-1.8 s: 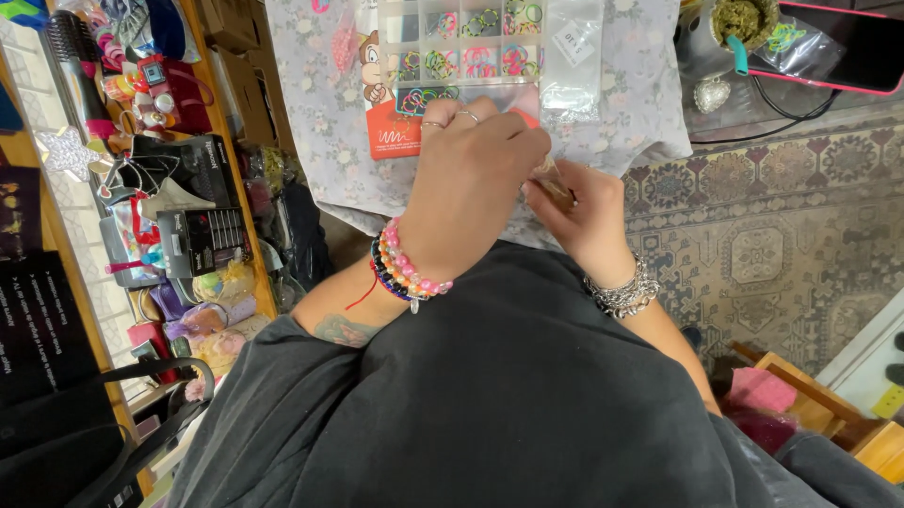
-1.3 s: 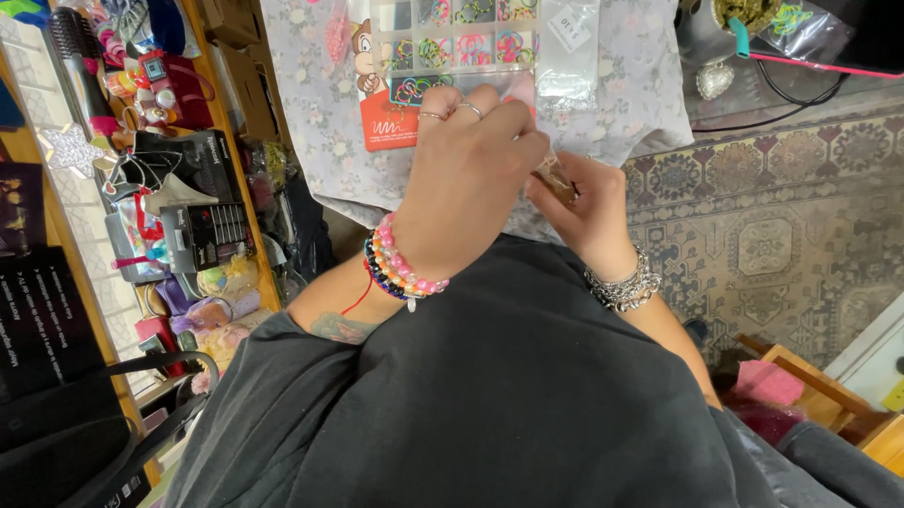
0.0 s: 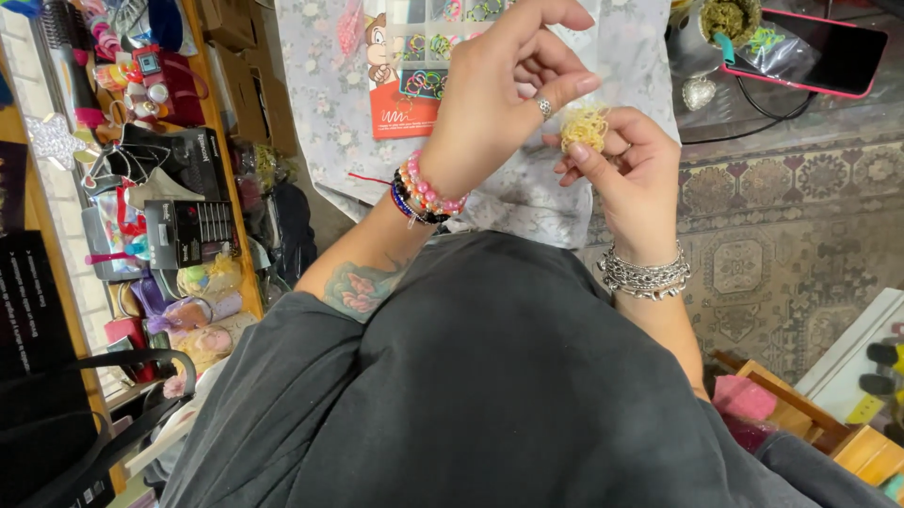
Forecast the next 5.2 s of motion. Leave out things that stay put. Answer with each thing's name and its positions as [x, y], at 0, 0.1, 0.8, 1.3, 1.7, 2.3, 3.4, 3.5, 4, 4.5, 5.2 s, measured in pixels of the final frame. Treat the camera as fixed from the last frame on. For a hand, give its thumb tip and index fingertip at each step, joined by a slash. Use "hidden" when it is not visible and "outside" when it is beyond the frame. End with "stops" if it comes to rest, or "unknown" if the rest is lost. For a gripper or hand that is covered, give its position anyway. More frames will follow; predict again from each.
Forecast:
small clear bag of yellow rubber bands: [583, 130] [585, 128] [550, 152] [560, 170] [542, 178] [538, 180] [549, 167] [572, 160] [567, 102] [560, 92] [585, 121]
small yellow rubber band: hidden hidden hidden hidden hidden hidden [435, 6] [468, 19] [519, 79] [521, 82] hidden
left hand: [595, 80]/[584, 33] [592, 77]/[597, 28] [556, 103]/[560, 56] [567, 134]/[574, 94] [430, 77]/[440, 48] [402, 40]/[403, 56] [391, 35]/[415, 20] [449, 17]/[451, 16] [512, 77]/[504, 71] [509, 86]/[504, 78] [531, 112]/[527, 98]
right hand: [572, 145]/[582, 131] [569, 147]/[580, 134] [533, 175]/[545, 154] [543, 181]/[541, 164] [522, 185]/[516, 174] [517, 182]/[509, 180] [530, 171]/[524, 171] [541, 162]/[541, 170] [526, 96]/[538, 97] [522, 89]/[535, 89] [547, 115]/[556, 118]

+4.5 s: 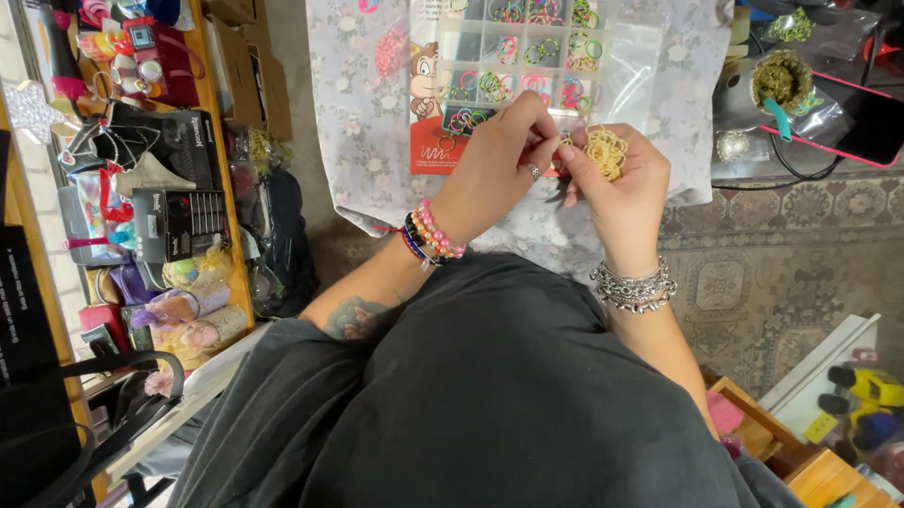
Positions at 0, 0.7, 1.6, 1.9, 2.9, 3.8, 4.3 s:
small clear bag of yellow rubber bands: [605, 152] [627, 184] [657, 250] [642, 257] [624, 249] [600, 255] [575, 248]
left hand: [553, 141]/[550, 134] [582, 181]/[580, 167] [636, 207]/[641, 205] [606, 233]/[712, 259] [608, 233]/[690, 227] [625, 243]/[651, 223] [488, 96]/[476, 141]
right hand: [566, 144]/[577, 144] [588, 174]/[596, 176] [635, 224]/[625, 232] [616, 249]/[604, 265] [583, 254]/[610, 247] [579, 252]/[563, 249] [575, 226]/[552, 217]

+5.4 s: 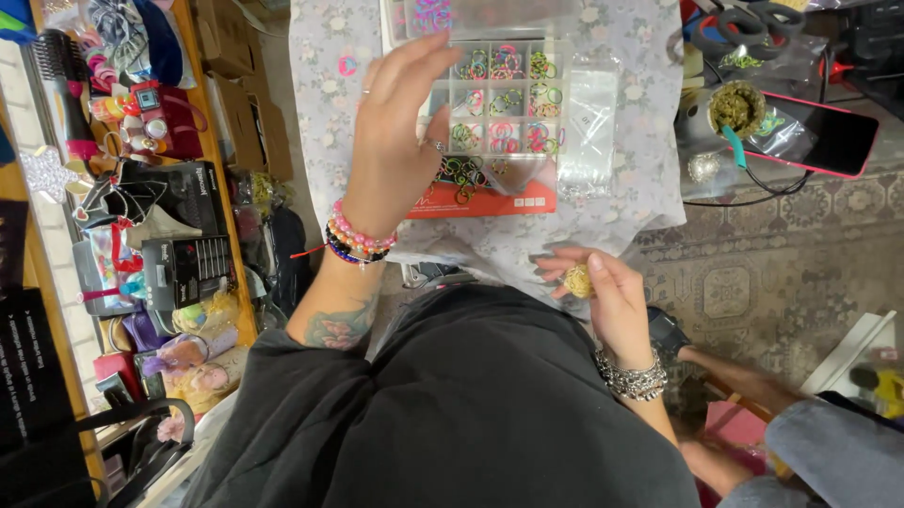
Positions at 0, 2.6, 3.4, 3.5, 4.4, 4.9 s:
small clear bag of yellow rubber bands: [578, 281] [566, 296] hidden hidden hidden hidden
small yellow rubber band: hidden hidden [639, 335] [644, 346] [664, 344] [587, 311]
right hand: [592, 255]/[553, 254] [564, 274]/[540, 269] [598, 319]/[596, 302] [621, 333]/[621, 320] [623, 319]/[637, 326] [564, 300]/[576, 303]

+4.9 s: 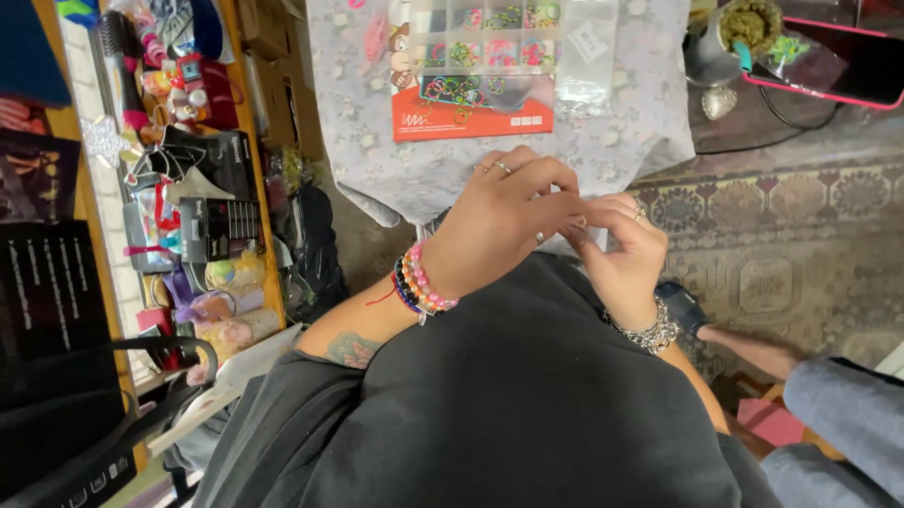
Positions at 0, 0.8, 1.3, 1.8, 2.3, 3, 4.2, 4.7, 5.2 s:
small clear bag of yellow rubber bands: hidden hidden hidden [559, 220] [566, 212] [577, 191] [599, 204] [602, 191] [606, 181]
small yellow rubber band: [579, 222] [567, 213] [560, 207] hidden hidden hidden hidden hidden hidden
left hand: [574, 203]/[573, 210] [550, 186]/[551, 195] [549, 178]/[550, 198] [563, 193]/[555, 190] [576, 179]/[568, 169] [488, 20]/[501, 9] [512, 2]/[524, 1] [519, 1]/[523, 7] [501, 44]/[515, 25]
right hand: [559, 219]/[572, 222] [545, 213]/[557, 213] [543, 209]/[560, 213] [544, 228]/[554, 207] [545, 225]/[563, 199] [568, 196]/[578, 185] [587, 205]/[600, 199] [589, 192]/[596, 191] [592, 184]/[598, 179]

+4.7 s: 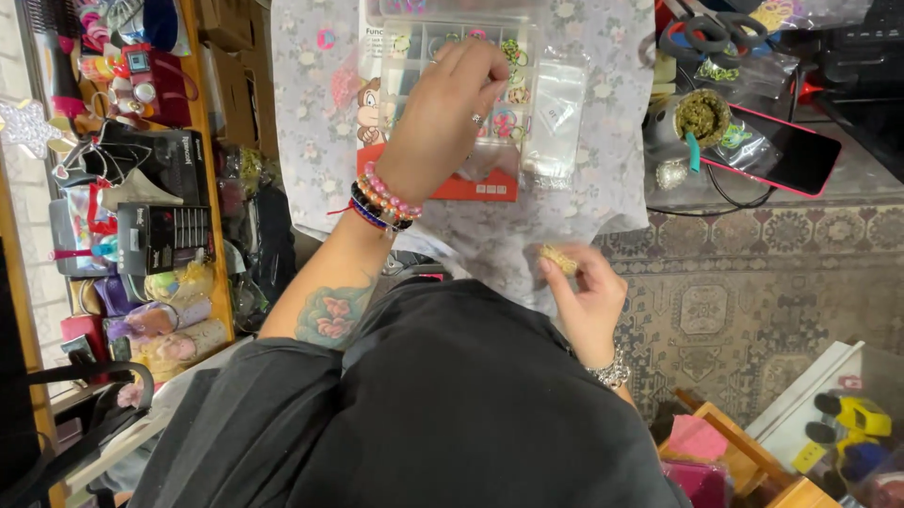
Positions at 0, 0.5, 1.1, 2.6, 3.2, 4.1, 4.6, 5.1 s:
small clear bag of yellow rubber bands: [558, 260] [563, 251] [569, 240] [561, 270] [568, 253] [558, 258] [555, 256] [553, 241]
left hand: [489, 81]/[492, 90] [469, 114]/[484, 101] [480, 115]/[487, 98] [498, 145]/[500, 148] [512, 103]/[504, 110] [574, 251]/[574, 227] [545, 207]/[547, 203] [488, 116]/[475, 125]
right hand: [546, 259]/[553, 258] [549, 253]/[555, 247] [554, 243]/[563, 234] [550, 271]/[557, 264] [556, 254]/[567, 243] [540, 255]/[559, 257] [539, 258]/[556, 250] [535, 236]/[551, 238]

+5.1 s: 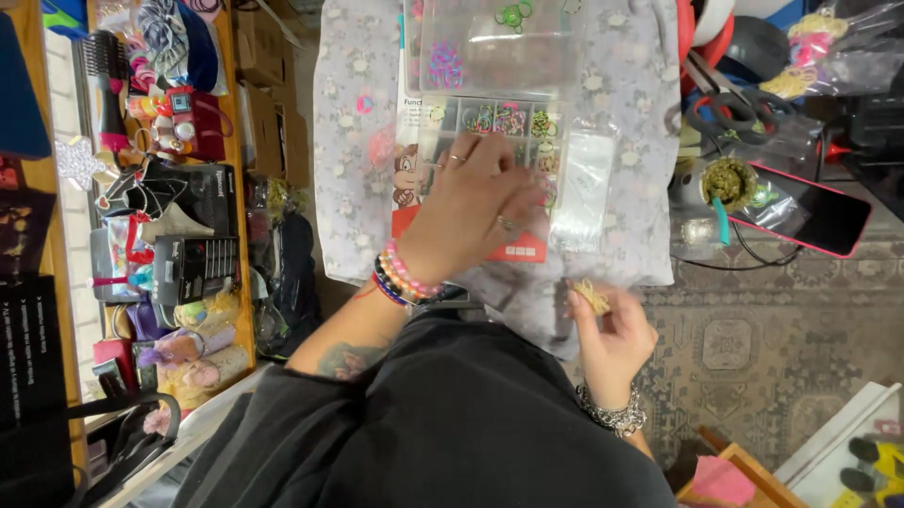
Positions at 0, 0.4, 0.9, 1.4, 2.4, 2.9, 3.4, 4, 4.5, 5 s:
small clear bag of yellow rubber bands: [590, 296] [599, 294] [613, 310] [605, 311] [603, 320] [588, 316] [580, 312] [576, 319] stops
left hand: [537, 188]/[521, 191] [549, 190]/[549, 202] [529, 206]/[525, 182] [530, 184]/[522, 183] [506, 178]/[508, 185] [497, 172]/[520, 179] [492, 174]/[508, 179] [556, 305]/[579, 330] [549, 300]/[582, 323] [578, 305]/[591, 311]
right hand: [572, 291]/[589, 293] [580, 283]/[598, 292] [597, 304]/[610, 311] [589, 306]/[601, 311] [588, 315]/[595, 315] [572, 318]/[582, 314] [563, 312]/[577, 307] [561, 316]/[571, 318] [562, 310]/[569, 311] [553, 311]/[571, 314]

